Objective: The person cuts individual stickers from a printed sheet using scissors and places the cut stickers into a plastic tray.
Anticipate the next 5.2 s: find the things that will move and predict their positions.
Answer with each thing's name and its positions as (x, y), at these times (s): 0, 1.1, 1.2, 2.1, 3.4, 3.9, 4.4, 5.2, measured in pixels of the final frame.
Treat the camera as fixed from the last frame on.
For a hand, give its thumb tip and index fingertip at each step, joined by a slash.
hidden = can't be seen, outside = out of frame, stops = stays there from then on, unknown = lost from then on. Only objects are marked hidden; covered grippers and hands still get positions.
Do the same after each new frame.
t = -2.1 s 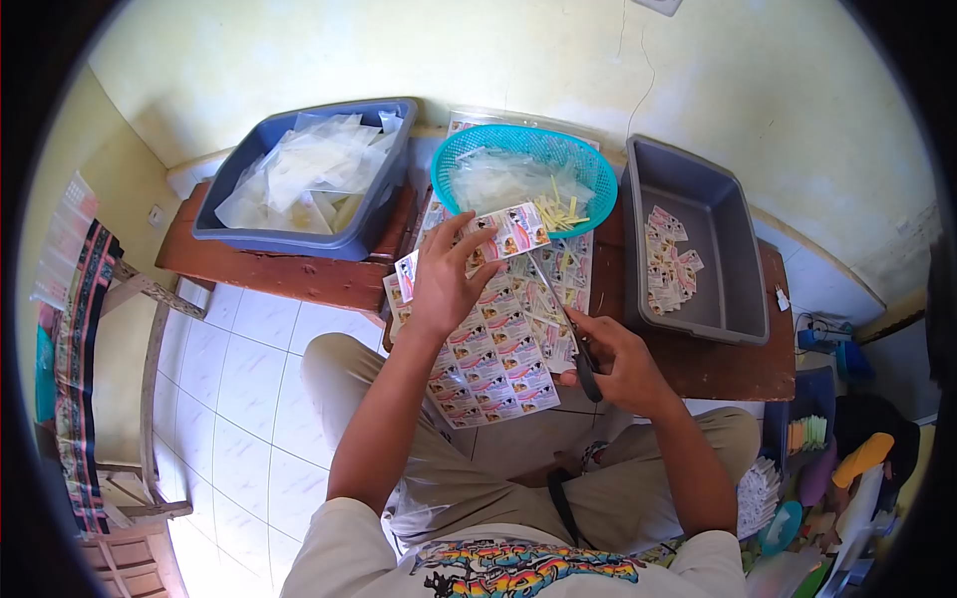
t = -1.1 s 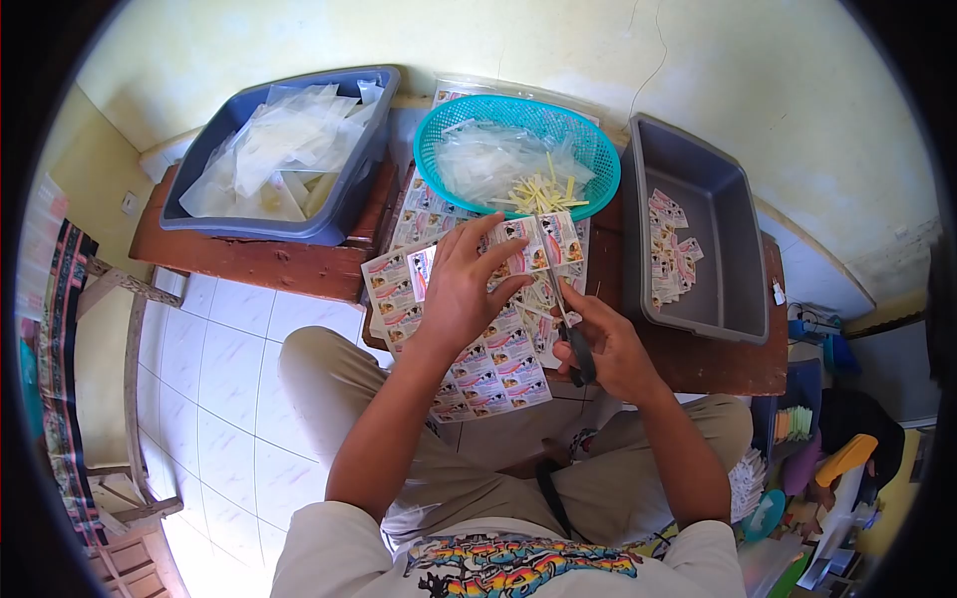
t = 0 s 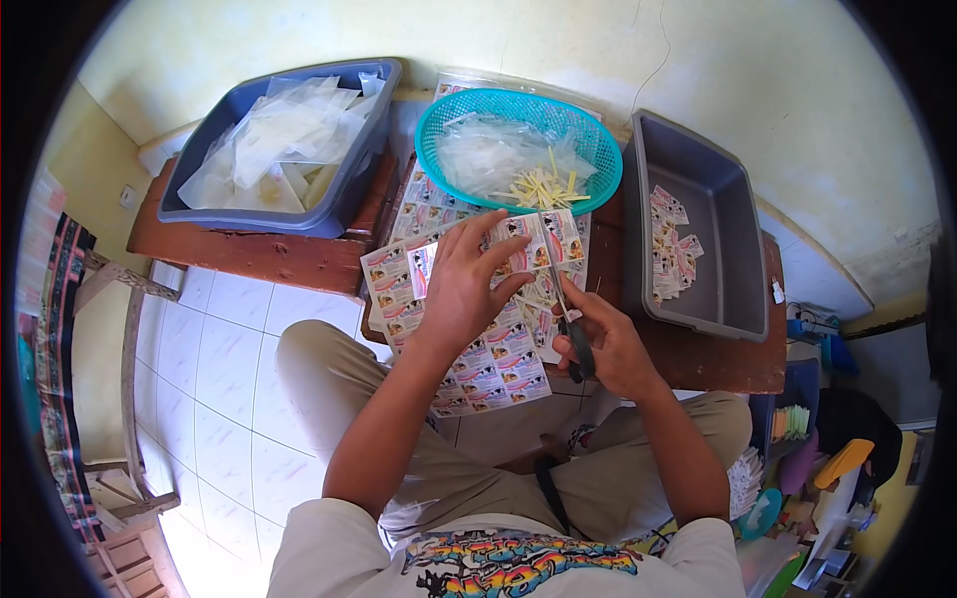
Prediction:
black-handled scissors: (568, 321) (567, 324) (567, 324) (567, 322) (565, 320) (564, 321) (563, 320) (545, 301)
strip of printed stickers: (493, 254) (493, 255) (493, 255) (494, 257) (495, 261) (495, 264) (478, 271) (457, 282)

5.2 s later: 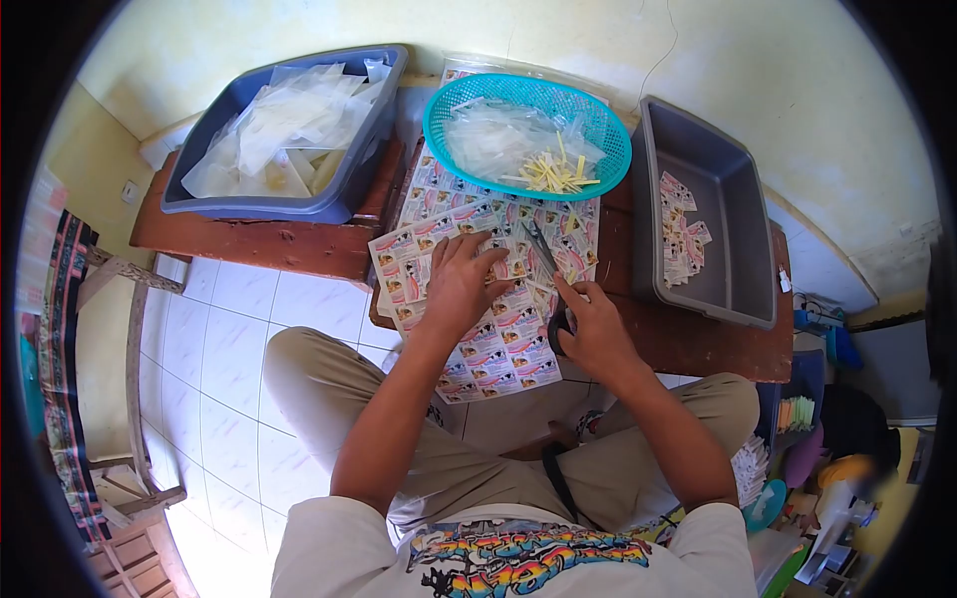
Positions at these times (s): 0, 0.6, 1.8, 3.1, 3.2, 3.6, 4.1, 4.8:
black-handled scissors: (556, 284) (549, 283) (559, 318) (559, 318) (559, 318) (559, 318) (559, 318) (551, 305)
small rectangular printed sticker: hidden hidden (573, 259) (566, 241) (564, 240) (550, 244) (536, 248) (527, 248)
left hand: (505, 286)/(503, 252) (511, 287)/(506, 253) (557, 273)/(562, 248) (562, 269)/(561, 229) (558, 269)/(559, 228) (531, 274)/(547, 234) (521, 274)/(530, 239) (514, 271)/(518, 243)
right hand: (560, 330)/(559, 275) (555, 333)/(553, 279) (588, 275)/(588, 244) (569, 255)/(574, 255) (566, 256)/(570, 257) (559, 256)/(560, 254) (544, 263)/(545, 258) (545, 332)/(560, 282)

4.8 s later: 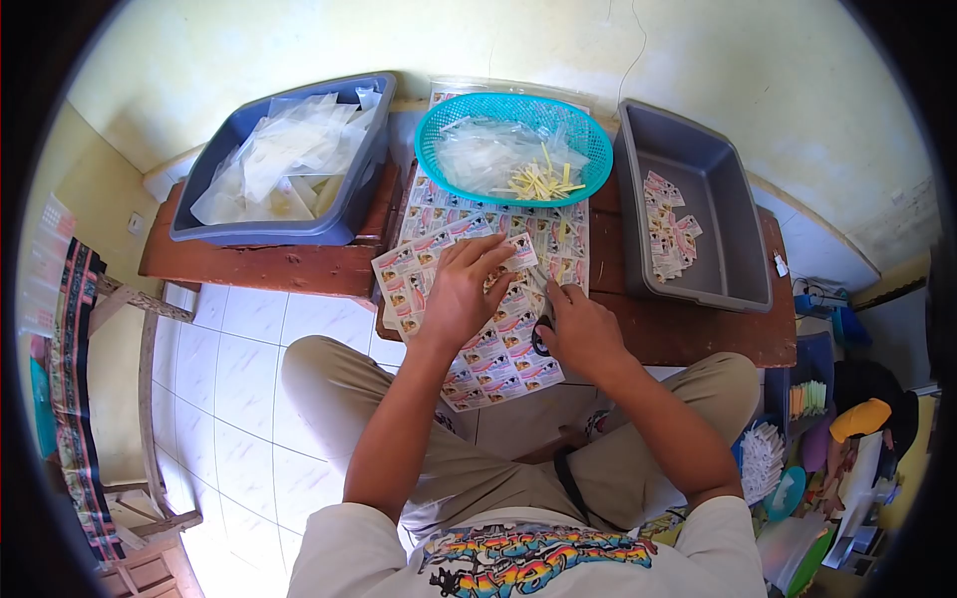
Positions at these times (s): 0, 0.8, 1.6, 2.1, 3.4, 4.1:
black-handled scissors: (547, 306) (568, 293) (581, 294) (576, 288) stops
small rectangular printed sticker: (519, 253) (521, 245) (532, 215) (536, 219) (536, 223) hidden
left hand: (509, 276)/(509, 249) (511, 270)/(514, 242) (514, 243)/(526, 209) (519, 247)/(531, 215) (521, 247)/(531, 220) unknown
right hand: (544, 333)/(554, 284) (569, 332)/(577, 277) (564, 327)/(568, 257) (560, 315)/(563, 253) (555, 318)/(562, 250) (552, 317)/(560, 253)

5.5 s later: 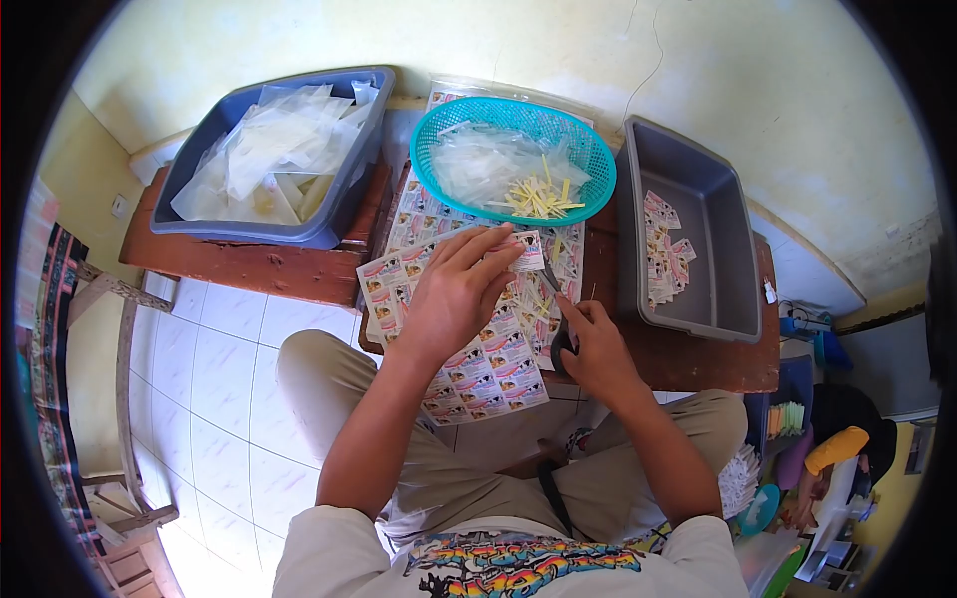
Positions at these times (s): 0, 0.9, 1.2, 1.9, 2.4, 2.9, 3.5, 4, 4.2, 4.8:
black-handled scissors: (561, 311) (551, 317) (549, 317) (560, 342) (560, 342) (560, 342) (560, 342) (560, 342) (560, 342) (558, 327)
small rectangular printed sticker: (525, 253) (529, 258) (530, 259) (551, 279) (546, 269) (543, 267) (547, 266) (540, 267) (538, 267) (518, 263)
left hand: (508, 275)/(517, 247) (511, 281)/(520, 250) (512, 283)/(522, 251) (522, 308)/(551, 281) (520, 304)/(555, 267) (530, 305)/(538, 247) (531, 285)/(532, 236) (527, 276)/(520, 242) (525, 275)/(519, 246) (505, 271)/(498, 250)
right hand: (562, 354)/(559, 298) (557, 353)/(554, 300) (553, 352)/(554, 301) (567, 290)/(569, 269) (556, 286)/(556, 276) (556, 280)/(554, 272) (559, 274)/(559, 267) (552, 279)/(555, 269) (552, 281)/(554, 271) (558, 359)/(572, 311)

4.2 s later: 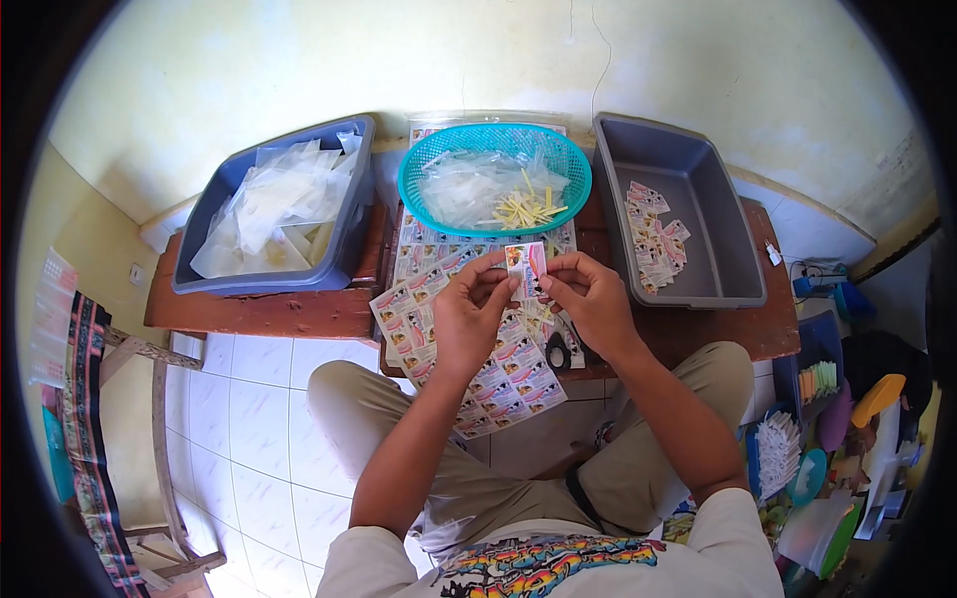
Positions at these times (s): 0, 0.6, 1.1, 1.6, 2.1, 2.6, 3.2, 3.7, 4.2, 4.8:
black-handled scissors: (562, 339) (561, 325) (564, 318) (571, 336) (559, 325) stops
small rectangular printed sticker: (526, 271) (507, 271) (515, 261) (492, 246) (506, 246) stops
left hand: (514, 280)/(506, 255) (496, 280)/(488, 262) (505, 269)/(496, 253) (484, 254)/(475, 241) (495, 253)/(486, 242) (500, 258)/(492, 246) stops
right hand: (541, 281)/(543, 272) (567, 356)/(572, 309) (574, 344)/(576, 297) (556, 373)/(559, 298) (548, 363)/(547, 283) (543, 359)/(543, 277) stops

